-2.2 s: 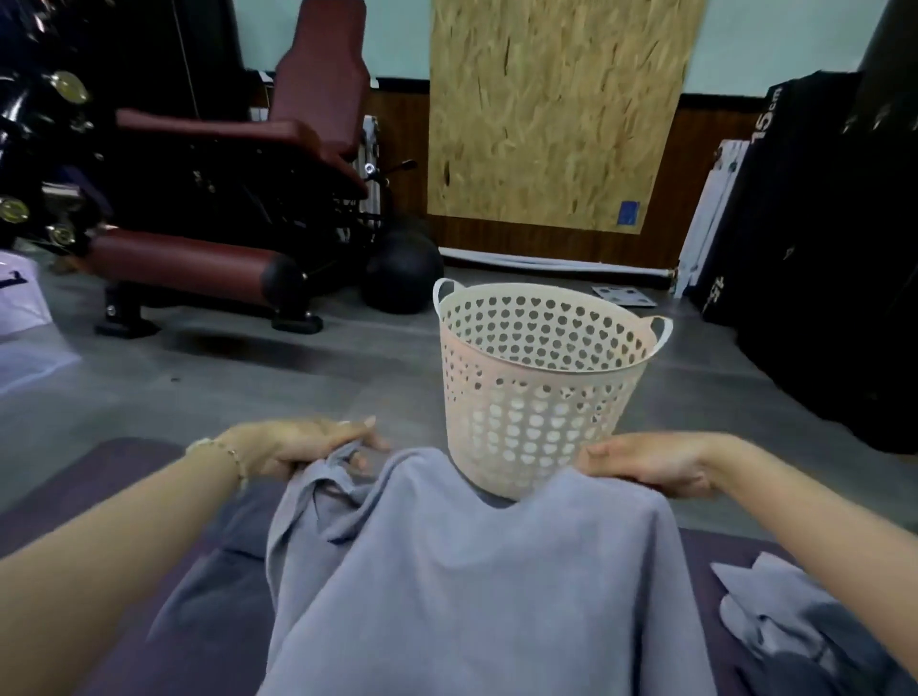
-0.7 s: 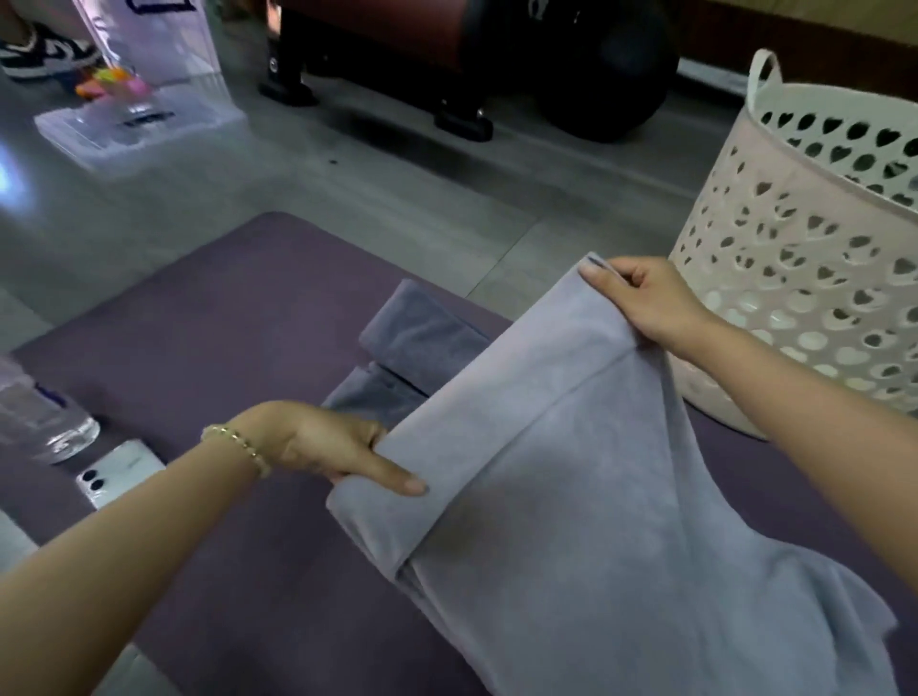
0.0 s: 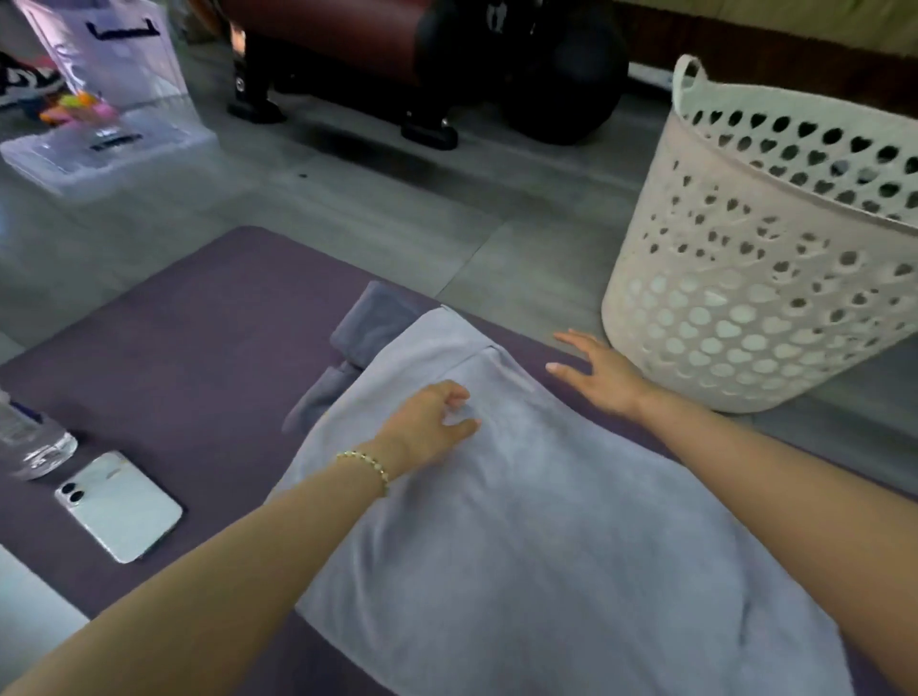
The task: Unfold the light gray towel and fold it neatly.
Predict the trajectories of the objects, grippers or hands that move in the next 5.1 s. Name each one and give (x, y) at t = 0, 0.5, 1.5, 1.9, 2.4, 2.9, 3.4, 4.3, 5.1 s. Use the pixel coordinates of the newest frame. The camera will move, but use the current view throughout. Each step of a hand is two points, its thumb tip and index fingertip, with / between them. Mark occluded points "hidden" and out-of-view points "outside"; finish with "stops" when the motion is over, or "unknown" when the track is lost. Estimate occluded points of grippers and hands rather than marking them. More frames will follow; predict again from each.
light gray towel with logo: (545, 531) (545, 531) (620, 568) (512, 528) (474, 531) (656, 644) (633, 637) (621, 633) (614, 614)
left hand: (480, 421)/(468, 395) (787, 642)/(775, 621) (882, 650)/outside (677, 501)/(695, 522) (531, 533)/(503, 497) (676, 631)/(641, 598) (614, 658)/(588, 636) (481, 543)/(471, 534) (509, 514)/(479, 522)
right hand: (546, 367)/(554, 335) (907, 653)/(904, 674) outside (881, 571)/(844, 565) (652, 568)/(647, 583) outside (703, 675)/(719, 686) (571, 407)/(572, 402) (574, 431)/(576, 417)

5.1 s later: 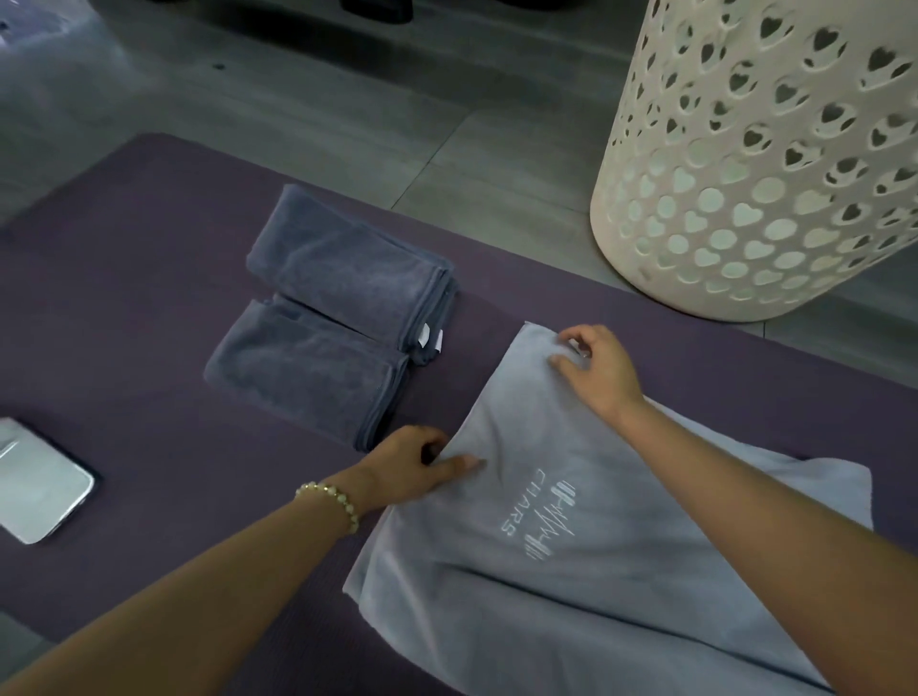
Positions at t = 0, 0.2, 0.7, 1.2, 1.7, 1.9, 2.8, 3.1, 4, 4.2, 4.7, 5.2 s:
light gray towel with logo: (602, 552) (618, 559) (642, 590) (612, 585) (594, 548) (609, 550) hidden hidden (664, 521) (663, 526) (670, 548) (700, 579)
left hand: (478, 459)/(446, 468) (458, 487)/(422, 489) (424, 577)/(406, 571) (383, 445)/(377, 444) (402, 485)/(408, 436) (407, 451)/(415, 426) unknown
right hand: (557, 356)/(559, 340) (544, 434)/(541, 417) (493, 558)/(499, 525) (506, 438)/(499, 436) (514, 361)/(546, 361) (542, 339)/(551, 355) unknown

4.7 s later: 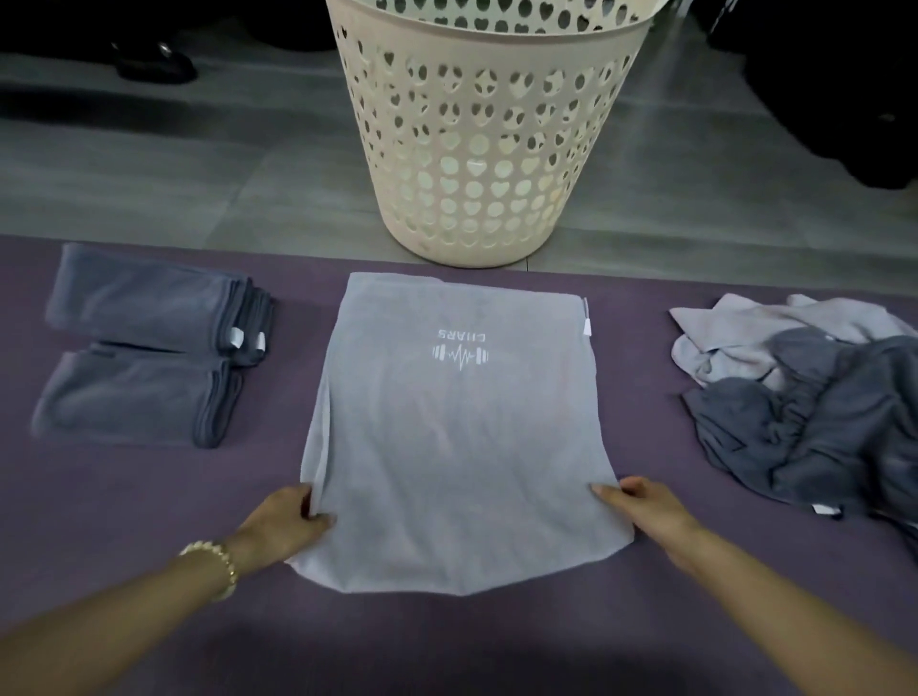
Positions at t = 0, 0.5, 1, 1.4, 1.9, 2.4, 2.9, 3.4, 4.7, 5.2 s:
light gray towel with logo: (462, 431) (459, 434) (453, 443) (458, 452) (458, 446) (456, 423) (461, 404) (461, 410) (457, 443) (459, 440)
left hand: (336, 513)/(325, 506) (305, 495)/(284, 512) (284, 463)/(299, 498) (294, 523)/(291, 543) (328, 429)/(329, 439) (356, 318)/(359, 325) (349, 280)/(353, 287) (368, 287)/(356, 301) (295, 532)/(283, 544) (327, 526)/(319, 523)
right hand: (588, 490)/(601, 492) (616, 523)/(607, 529) (610, 512)/(599, 523) (603, 546)/(603, 563) (576, 451)/(575, 461) (567, 323)/(563, 329) (583, 313)/(580, 319) (578, 303)/(581, 316) (593, 564)/(602, 559) (594, 562)/(607, 561)

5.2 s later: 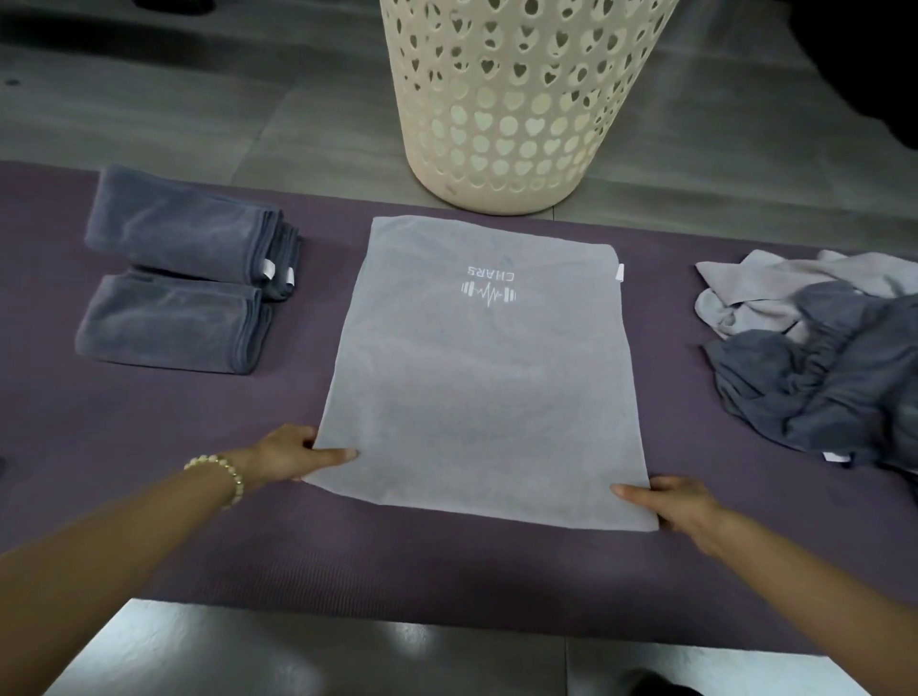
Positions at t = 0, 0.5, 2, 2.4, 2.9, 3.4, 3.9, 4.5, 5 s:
light gray towel with logo: (485, 376) (491, 324) (487, 389) (487, 386) (490, 355) stops
left hand: (359, 448)/(350, 447) (328, 308)/(336, 313) (401, 393)/(391, 358) (389, 383)/(377, 376) (371, 281)/(370, 286) (376, 282)/(372, 294) (367, 348)/(370, 359) (356, 348)/(333, 349) (475, 350)/(464, 312)
right hand: (610, 493)/(622, 494) (661, 341)/(654, 342) (604, 403)/(613, 389) (595, 407)/(613, 400) (606, 302)/(610, 311) (608, 300)/(614, 312) (613, 376)/(617, 395) (627, 371)/(638, 375) (505, 368)/(512, 337)

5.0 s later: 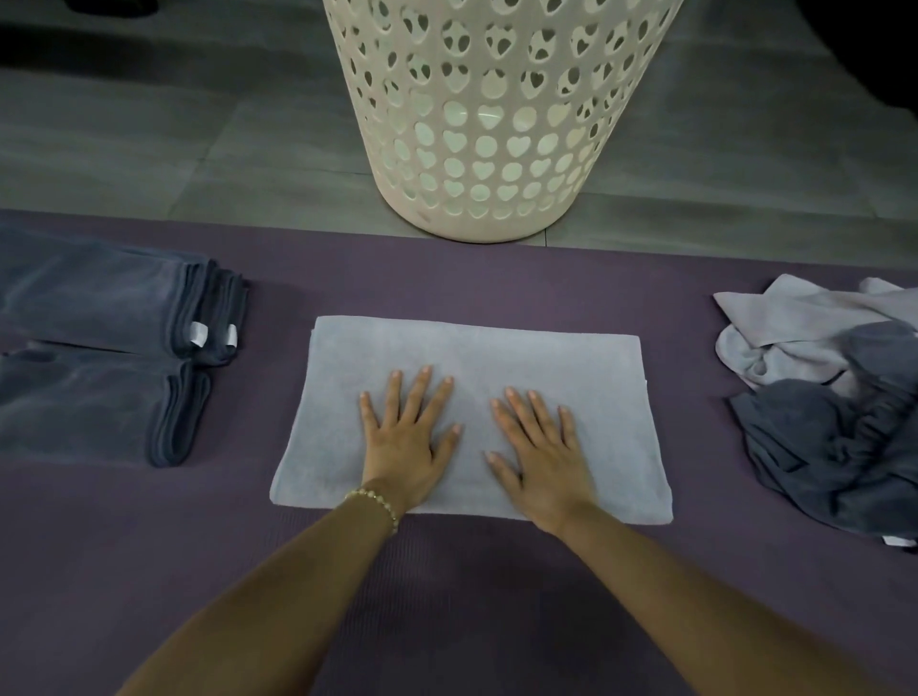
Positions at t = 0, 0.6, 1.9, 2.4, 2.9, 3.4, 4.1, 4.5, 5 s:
light gray towel with logo: (473, 419) (473, 419) (473, 419) (473, 419) (498, 424) (532, 418) (570, 428) stops
left hand: (456, 424)/(442, 372) (425, 390)/(411, 344) (413, 470)/(401, 430) (325, 468)/(279, 428) (394, 455)/(388, 372) (444, 374)/(439, 338) (542, 384)/(527, 332) (551, 381)/(532, 333) (548, 431)/(523, 376)
right hand: (493, 445)/(501, 399) (533, 385)/(540, 337) (497, 472)/(499, 434) (583, 480)/(595, 422) (361, 383)/(363, 366) (560, 386)/(559, 344) (632, 390)/(635, 386) (633, 389)/(638, 402) (653, 446)/(666, 472)

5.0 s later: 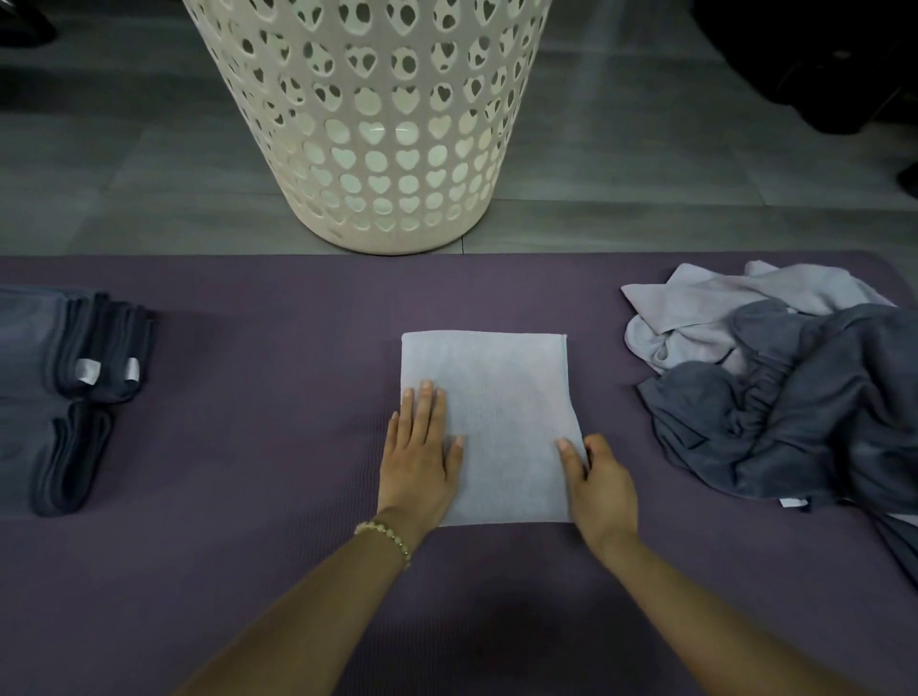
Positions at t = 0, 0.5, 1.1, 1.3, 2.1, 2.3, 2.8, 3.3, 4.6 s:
light gray towel with logo: (488, 428) (487, 425) (487, 425) (487, 425) (484, 428) (465, 431) (464, 431) (451, 404) (413, 504)
left hand: (457, 435)/(434, 382) (462, 377)/(452, 330) (461, 387)/(445, 339) (458, 440)/(444, 402) (429, 409)/(422, 419) (408, 417)/(399, 428) (404, 413)/(400, 426) (379, 354)/(390, 375) (346, 459)/(350, 483)
right hand: (563, 438)/(577, 462) (485, 379)/(485, 337) (520, 364)/(542, 326) (494, 442)/(506, 389) (525, 424)/(547, 423) (511, 427)/(532, 425) (496, 416)/(509, 418) (499, 354)/(492, 368) (471, 452)/(477, 478)

